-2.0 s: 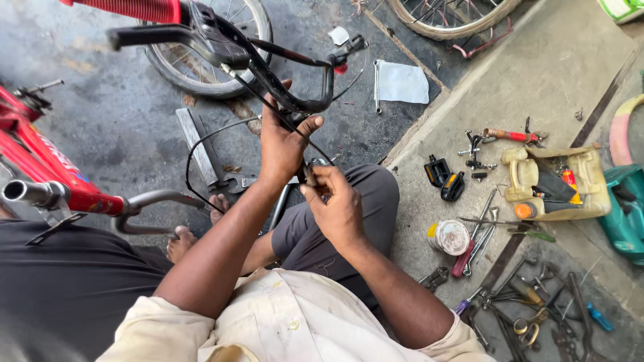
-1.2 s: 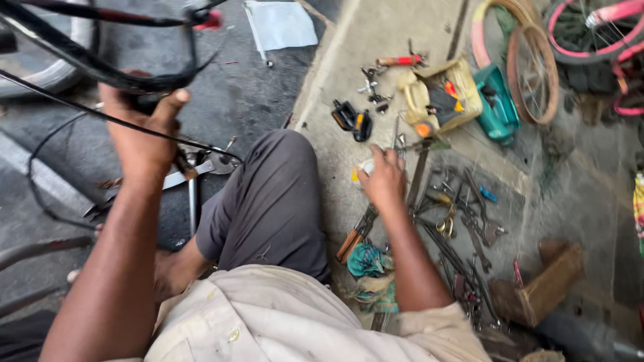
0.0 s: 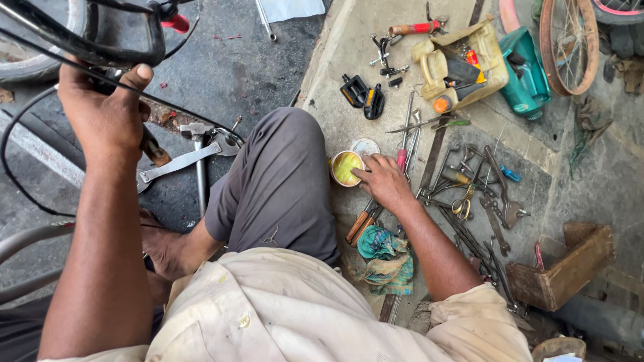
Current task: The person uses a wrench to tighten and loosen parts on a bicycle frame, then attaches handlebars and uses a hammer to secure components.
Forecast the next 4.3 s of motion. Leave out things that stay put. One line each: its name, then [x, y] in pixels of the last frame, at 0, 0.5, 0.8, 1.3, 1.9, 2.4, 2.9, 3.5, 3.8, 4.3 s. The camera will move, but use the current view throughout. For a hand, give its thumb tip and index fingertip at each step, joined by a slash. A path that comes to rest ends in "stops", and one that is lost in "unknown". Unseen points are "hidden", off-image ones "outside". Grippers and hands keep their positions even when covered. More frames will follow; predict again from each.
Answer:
black handlebar with red grips: [109, 56] [136, 58] [213, 67] [206, 70] [206, 77] [202, 71] [196, 66] [176, 69] [148, 64] [78, 52]
small tin of yellow grease: [347, 168] [342, 181] stops
left hand: [150, 63]/[110, 52] [178, 75]/[151, 74] [229, 87]/[206, 82] [228, 93]/[203, 92] [225, 97]/[202, 95] [219, 97]/[195, 85] [216, 96]/[195, 86] [195, 81]/[182, 70] [170, 71]/[164, 60] [118, 61]/[124, 79]
right hand: [364, 187]/[355, 169] [348, 179]/[340, 163] [253, 181]/[232, 164] [230, 180]/[209, 163] [238, 178]/[212, 166] [241, 174]/[209, 160] [230, 181]/[186, 167] [221, 192]/[186, 160] [215, 202]/[172, 171] [203, 208]/[165, 158]

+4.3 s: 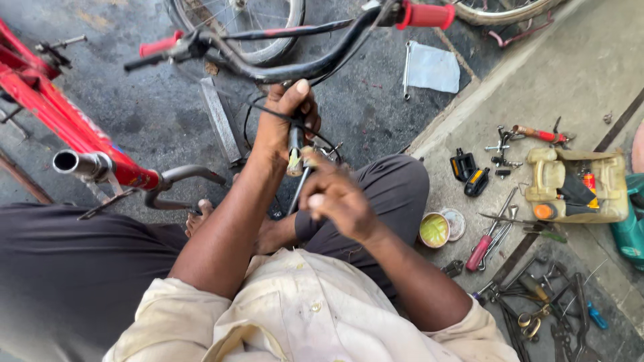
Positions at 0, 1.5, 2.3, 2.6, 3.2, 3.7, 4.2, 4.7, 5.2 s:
black handlebar with red grips: [282, 74] [276, 55] [280, 74] [282, 57] [298, 61] [308, 72] [297, 101] [294, 92] [289, 92]
left hand: [304, 87]/[298, 100] [263, 65]/[283, 78] [315, 81]/[311, 87] [298, 72]/[285, 83] [297, 71]/[288, 74] [302, 76]/[298, 68] [319, 98]/[320, 90] [318, 97]/[311, 93] [315, 95]/[309, 88]
right hand: [317, 214]/[308, 165] [286, 221]/[287, 158] [327, 188]/[330, 139] [313, 160]/[343, 102] [316, 153]/[334, 113] [332, 154]/[379, 112] [335, 206]/[319, 142] [345, 203]/[317, 148] [381, 175]/[329, 139]

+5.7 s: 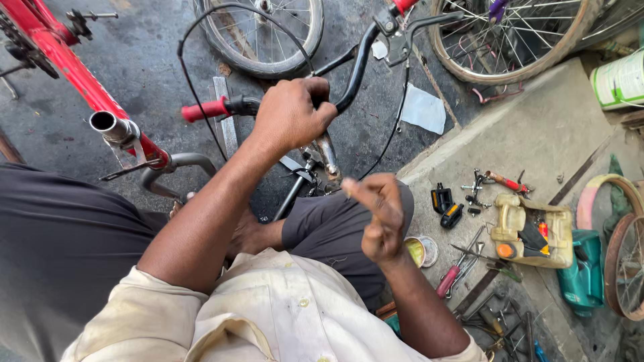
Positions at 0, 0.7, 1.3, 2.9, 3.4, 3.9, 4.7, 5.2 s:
black handlebar with red grips: [307, 113] [309, 115] [299, 149] [300, 131] [250, 131] [209, 131] [256, 75] [253, 67]
white round tin lid: [429, 251] [429, 251] [429, 251] [429, 251] [429, 251] [429, 245] [412, 254] [408, 252]
teal cloth rag: [392, 325] [392, 325] [392, 325] [392, 325] [392, 325] [392, 325] [392, 325] [408, 348]
left hand: [328, 110]/[323, 106] [333, 113]/[328, 104] [293, 163]/[290, 141] [292, 142]/[298, 134] [281, 100]/[279, 90] [234, 109]/[226, 112] [263, 95]/[249, 102] unknown
right hand: [376, 230]/[347, 184] [345, 234]/[331, 183] [138, 213]/[90, 133] [402, 125]/[411, 92] [449, 279]/[463, 266] [423, 264]/[431, 234] [389, 270]/[417, 244] outside/[410, 345]

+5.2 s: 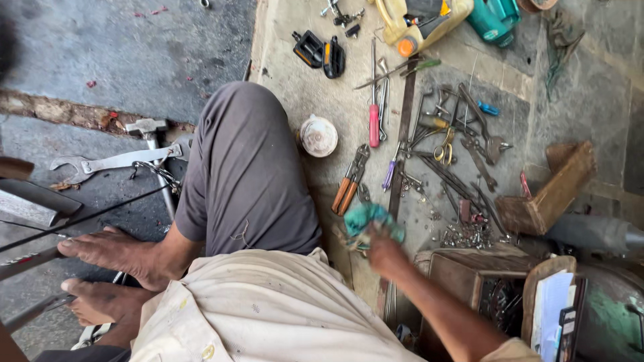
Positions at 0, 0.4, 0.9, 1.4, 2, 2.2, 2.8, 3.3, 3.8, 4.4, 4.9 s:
right hand: [371, 243]/[373, 216] [347, 225]/[354, 211] [243, 134]/[236, 100] unknown

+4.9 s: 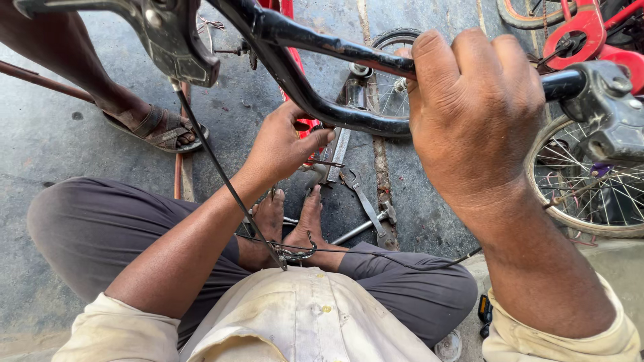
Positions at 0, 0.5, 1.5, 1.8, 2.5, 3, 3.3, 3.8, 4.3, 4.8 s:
black handlebar with red grips: [357, 120] [364, 124] [390, 99] [382, 102] [372, 113] [368, 88] [382, 119] [402, 92] [398, 93] [358, 111]
red bicycle frame: [295, 65] [319, 118] [319, 118] [299, 79] [289, 46] [291, 75] [300, 78] [298, 73] [299, 68] [299, 75]
left hand: [331, 135]/[324, 114] [304, 118]/[303, 39] [346, 42]/[347, 38] [322, 112]/[306, 77] [316, 154]/[304, 147] [318, 156]/[312, 148] [320, 153]/[310, 142] [321, 152]/[314, 144] [322, 152]/[311, 140] [327, 145]/[320, 135]
right hand: [425, 73]/[432, 58] [425, 79]/[427, 66] [415, 38]/outside [343, 109]/[355, 72] [342, 103]/[347, 91] [338, 96]/[338, 83] [346, 94]/[359, 91] [347, 98]/[355, 87] [340, 94]/[349, 88] [334, 87]/[350, 78]

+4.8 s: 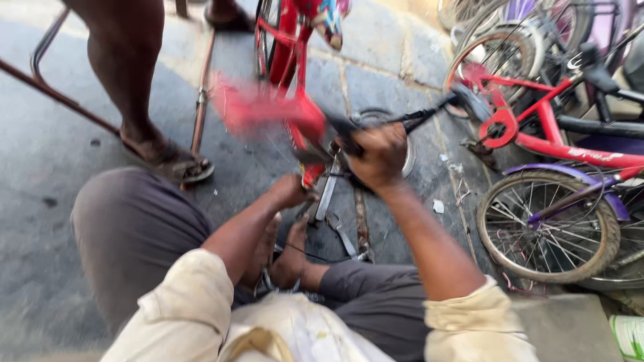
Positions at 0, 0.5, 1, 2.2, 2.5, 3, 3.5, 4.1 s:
steel hammer: [365, 250] [365, 250] [365, 250] [365, 250] [365, 250] [377, 267] [402, 241] [460, 221]
red bicycle frame: [300, 136] [308, 134] [306, 141] [288, 115] [279, 104] [339, 114] stops
left hand: [321, 191]/[315, 183] [319, 192]/[313, 183] [322, 194]/[319, 190] [268, 181]/[272, 166] [251, 155]/[252, 147] [262, 186]/[266, 181] [318, 177]/[318, 155] [314, 164]/[312, 149]
right hand: [339, 138]/[352, 133] [342, 136]/[346, 133] [342, 136]/[348, 136] [478, 252]/[481, 248] [388, 203]/[391, 204] [365, 233]/[368, 239] [417, 237]/[421, 239] [441, 216]/[438, 210]

